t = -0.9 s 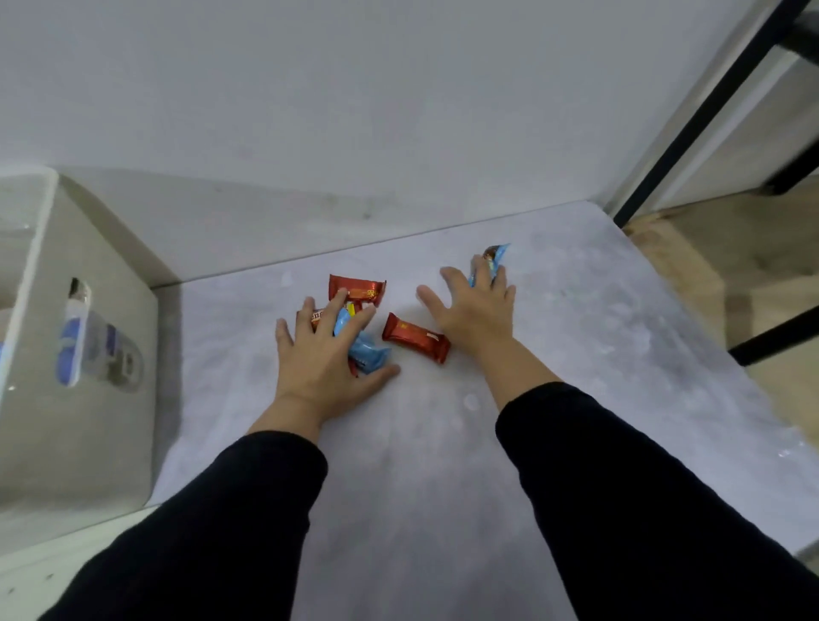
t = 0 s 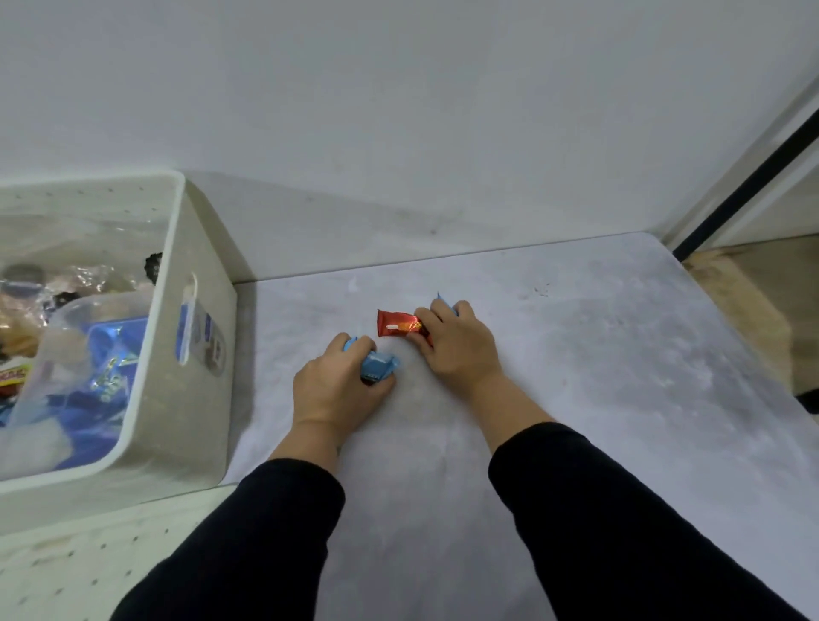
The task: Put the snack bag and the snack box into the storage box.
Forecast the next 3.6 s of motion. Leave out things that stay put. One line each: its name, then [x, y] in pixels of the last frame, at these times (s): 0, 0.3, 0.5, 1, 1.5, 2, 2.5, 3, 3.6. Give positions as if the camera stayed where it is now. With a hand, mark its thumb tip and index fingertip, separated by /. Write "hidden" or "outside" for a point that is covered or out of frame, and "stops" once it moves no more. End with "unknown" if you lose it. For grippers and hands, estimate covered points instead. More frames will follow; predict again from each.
bunch of blue and red snack packets: [370, 364] [348, 345] [238, 259] outside hidden hidden hidden hidden hidden
red snack bar bunched with a blue packet: [407, 324] [411, 299] [342, 220] outside hidden hidden hidden hidden hidden
white perforated storage box lid: [83, 570] [83, 570] [83, 570] [83, 570] [83, 570] [83, 570] [83, 570] [213, 524] [104, 390]
left hand: [387, 375]/[368, 358] [370, 350]/[349, 336] [279, 265]/[267, 257] outside outside outside outside outside unknown
right hand: [413, 333]/[425, 331] [416, 307]/[429, 289] [339, 225]/[366, 210] outside outside outside outside outside outside

